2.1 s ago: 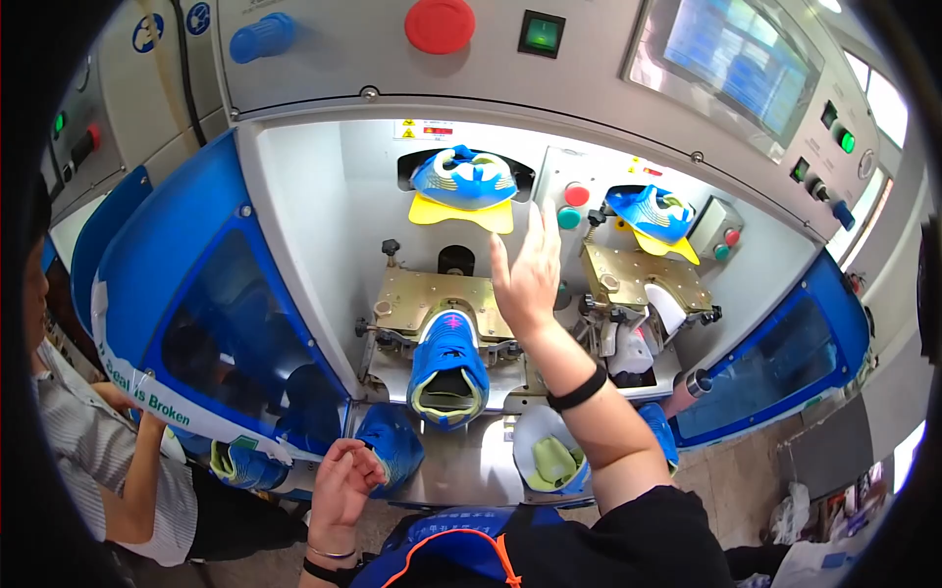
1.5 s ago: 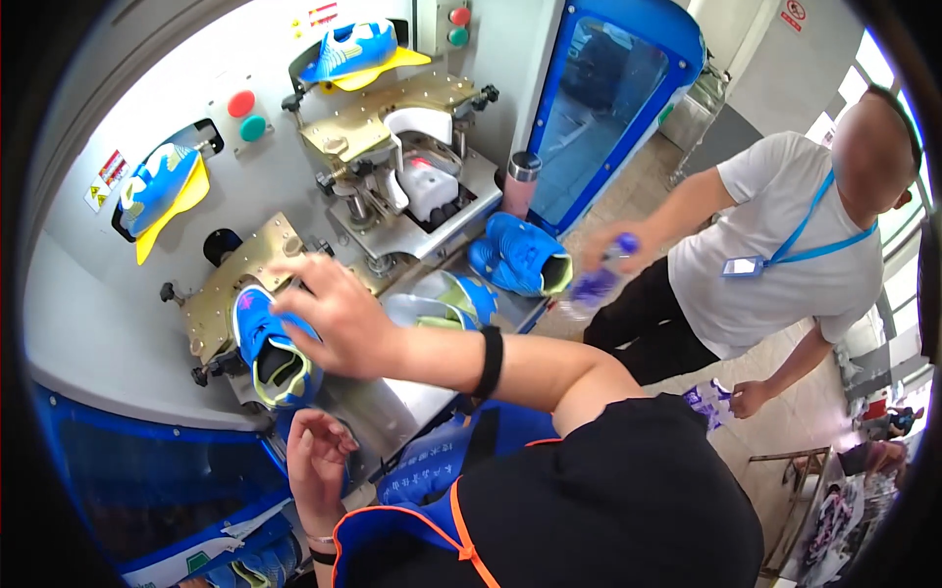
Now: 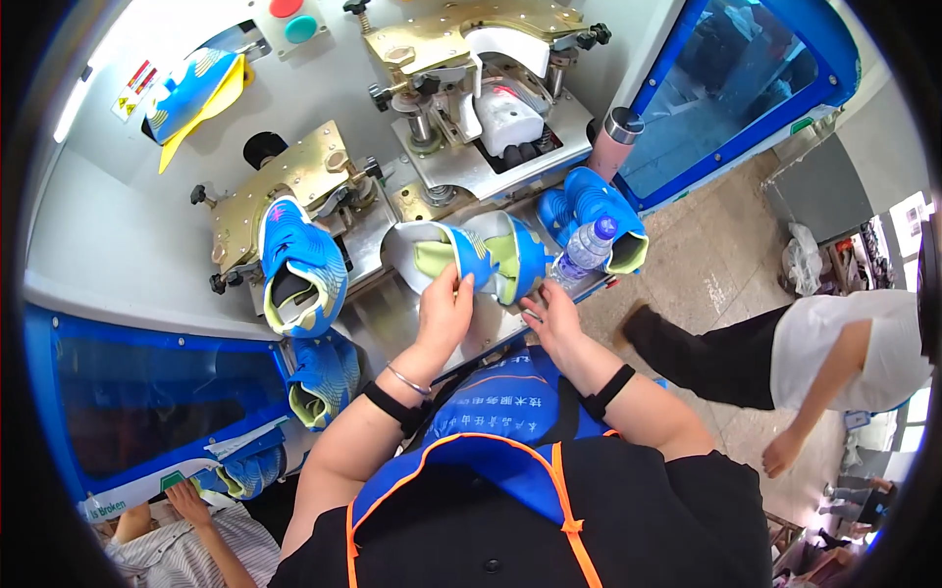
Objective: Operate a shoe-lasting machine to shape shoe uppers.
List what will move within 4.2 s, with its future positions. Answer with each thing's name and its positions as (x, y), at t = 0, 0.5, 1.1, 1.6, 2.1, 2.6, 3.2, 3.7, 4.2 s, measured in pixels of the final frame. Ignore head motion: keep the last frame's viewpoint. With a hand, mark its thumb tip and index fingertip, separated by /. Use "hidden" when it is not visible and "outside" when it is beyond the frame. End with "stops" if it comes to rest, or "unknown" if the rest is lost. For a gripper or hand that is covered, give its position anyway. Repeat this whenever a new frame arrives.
blue shoe upper: hidden (648, 389) (648, 389) (648, 389) (645, 382) (645, 369) (333, 414) (294, 382) (316, 379)
blue shoe upper: (437, 257) (463, 272) (452, 281) (333, 279) (382, 288) (432, 296) (452, 292) stops
left hand: (471, 279)/(469, 273) (504, 316)/(491, 306) (493, 293)/(478, 284) (365, 276)/(342, 283) (358, 260)/(336, 260) (468, 290)/(449, 295) (430, 439)/(407, 427) (341, 441)/(288, 441) (319, 421)/(290, 418)
right hand: (545, 279)/(546, 279) (501, 354)/(498, 335) (632, 429)/(628, 429) (634, 421)/(631, 421) (623, 388)/(626, 384) (672, 397)/(680, 382) (419, 442)/(393, 443) (313, 433)/(295, 423) (415, 28)/(408, 11)

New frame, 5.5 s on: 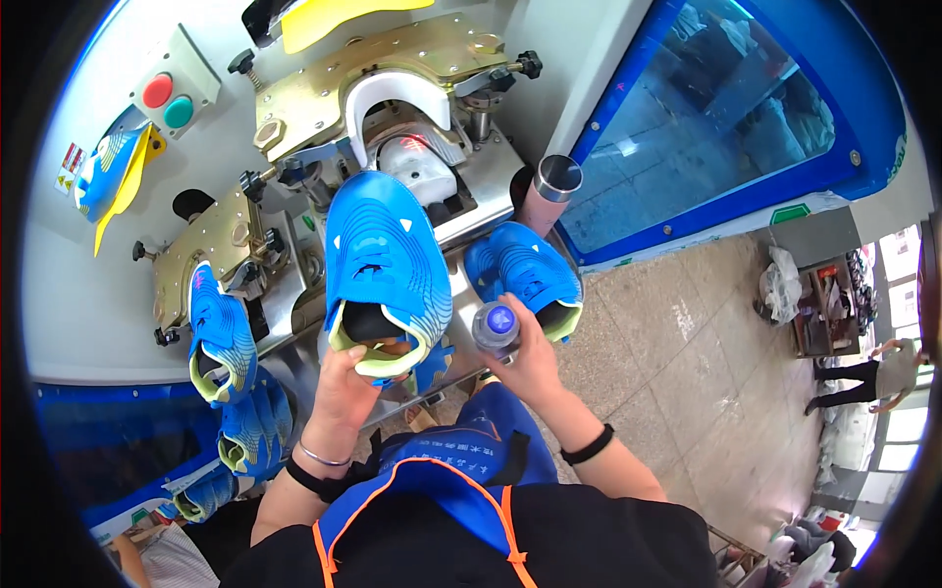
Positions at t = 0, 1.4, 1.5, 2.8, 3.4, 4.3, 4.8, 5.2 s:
blue shoe upper: (386, 276) (368, 291) (371, 289) (421, 217) (402, 192) stops
plastic water bottle with purple cap: (497, 329) (570, 235) (569, 234) hidden (578, 228) stops
left hand: (359, 350)/(374, 317) (356, 371)/(369, 330) (362, 370)/(373, 329) (440, 261)/(452, 247) (432, 239)/(446, 230) (430, 233)/(444, 229) (435, 246)/(447, 246) (439, 254)/(454, 249)
right hand: (483, 351)/(509, 300) (557, 254)/(598, 254) (556, 258)/(595, 264) (382, 196)/(405, 153) (403, 217)/(410, 186) (405, 212)/(411, 185) (414, 216)/(410, 184) (418, 224)/(407, 187)

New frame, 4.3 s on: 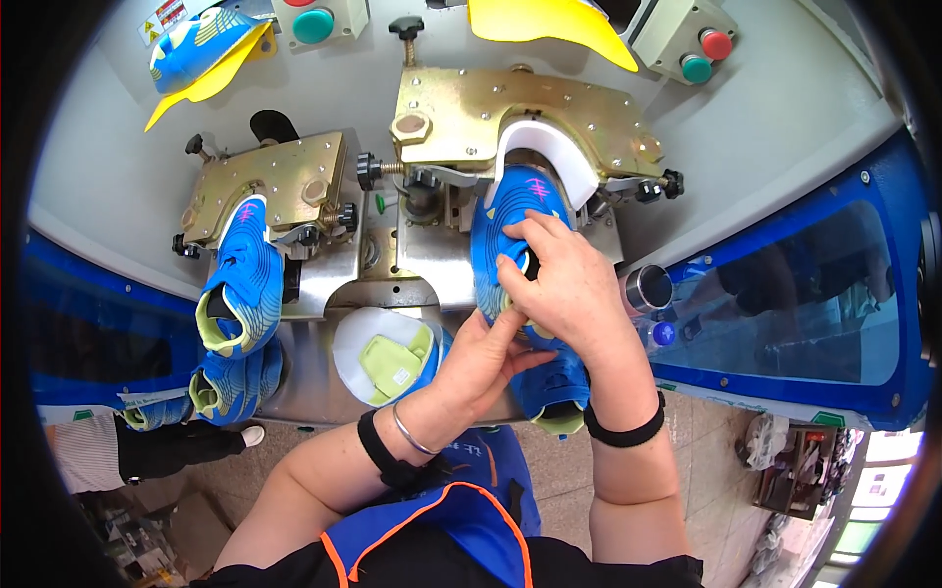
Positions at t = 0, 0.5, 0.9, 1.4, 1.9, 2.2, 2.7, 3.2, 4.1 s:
blue shoe upper: (515, 235) (514, 241) (515, 239) (528, 262) stops
blue shoe upper: (387, 357) (387, 357) (387, 357) (387, 357) (376, 359) (396, 346) (497, 146) outside outside
blue shoe upper: hidden hidden hidden hidden (397, 393) (397, 393) (397, 393) (397, 393) (423, 378)
left hand: (523, 295)/(530, 291) (517, 306)/(524, 306) (515, 313)/(526, 310) (456, 378)/(464, 378) (352, 431)/(357, 441) (320, 344)/(377, 334) (284, 267)/(359, 267) (215, 334)/(261, 333) (415, 397)/(412, 398)
right hand: (509, 262)/(521, 234) (513, 269)/(520, 233) (512, 277)/(516, 234) (513, 308)/(507, 272) (411, 386)/(420, 378) (504, 399)/(481, 369) (509, 327)/(558, 302) (622, 21)/(678, 8) (572, 426)/(576, 442)

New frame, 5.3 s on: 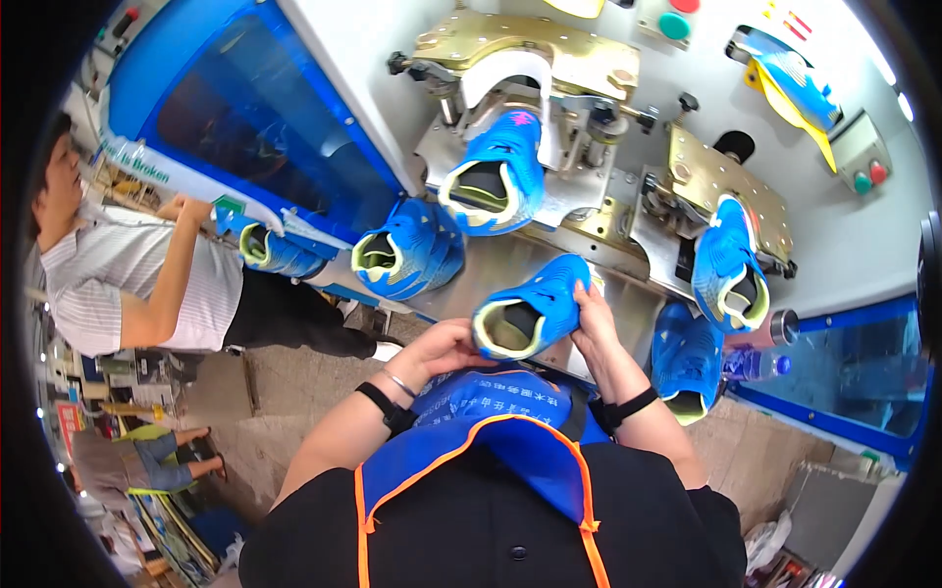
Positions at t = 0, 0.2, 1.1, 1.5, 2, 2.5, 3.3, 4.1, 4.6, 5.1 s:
blue shoe upper: (497, 173) (497, 173) (508, 171) (504, 167) (594, 323) (702, 383) (711, 365) stops
blue shoe upper: outside outside outside outside outside outside outside (471, 190) (505, 151) (510, 153)
blue shoe upper: (536, 307) (552, 293) (576, 281) stops
left hand: (476, 339)/(493, 327) (491, 327)/(501, 323) (433, 241)/(437, 232) (462, 184)/(474, 198) (548, 277)/(568, 255) (636, 323)/(635, 331) (581, 267)/(584, 276) (448, 221)/(475, 219) (470, 182)/(500, 193) (472, 172)/(503, 197)
right hand: (579, 277)/(569, 274) (579, 266)/(595, 260) (489, 235)/(521, 220) (471, 224)/(503, 218) (570, 404)/(591, 393) (669, 441)/(697, 443) (667, 308)/(675, 304) (462, 258)/(475, 241) (457, 184)/(490, 140) (451, 170)/(488, 146)

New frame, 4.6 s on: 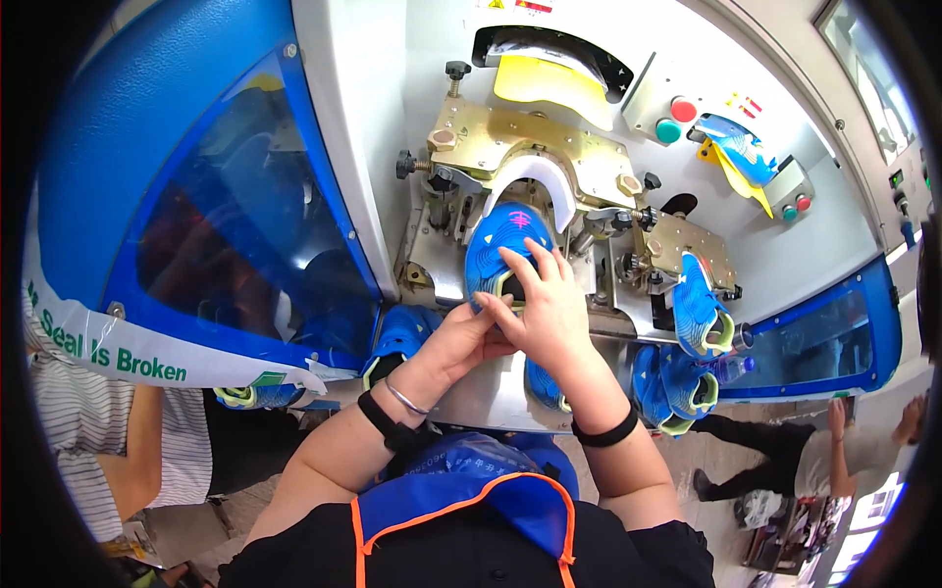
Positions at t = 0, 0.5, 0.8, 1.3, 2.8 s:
blue shoe upper: (508, 253) (510, 254) (511, 252) (507, 256) (513, 274)
blue shoe upper: (545, 382) (545, 382) (545, 382) (545, 382) (619, 368)
left hand: (492, 293)/(512, 296) (493, 283)/(517, 300) (494, 285)/(512, 296) (486, 288)/(506, 302) (492, 374)/(492, 377)
right hand: (486, 300)/(511, 250) (480, 286)/(508, 255) (479, 286)/(506, 258) (479, 294)/(504, 261) (631, 432)/(651, 419)

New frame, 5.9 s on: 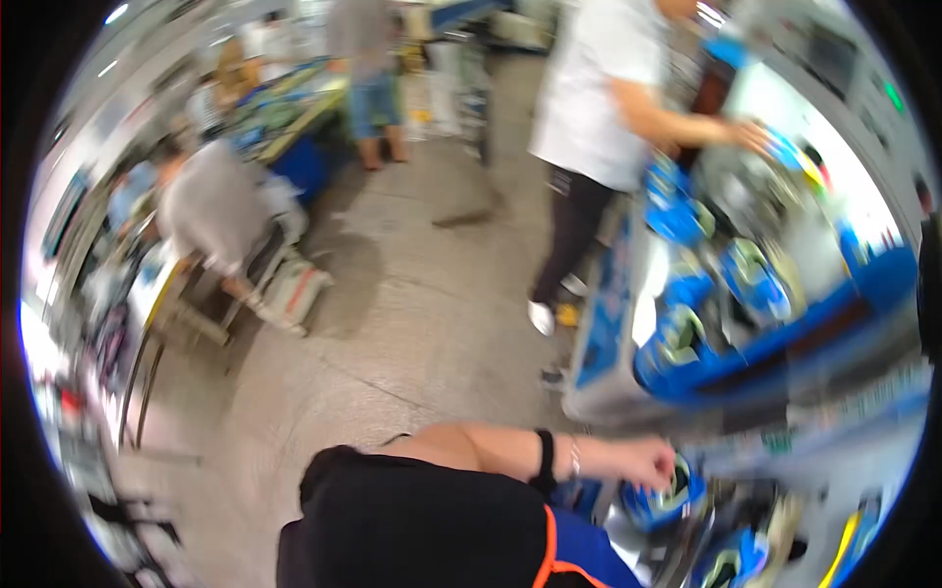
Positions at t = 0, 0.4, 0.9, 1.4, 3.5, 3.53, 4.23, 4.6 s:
left hand: (667, 487)/(661, 481) (676, 430)/(646, 449) (652, 576)/(645, 566) outside (658, 508)/(697, 488) (660, 511)/(701, 490) outside outside

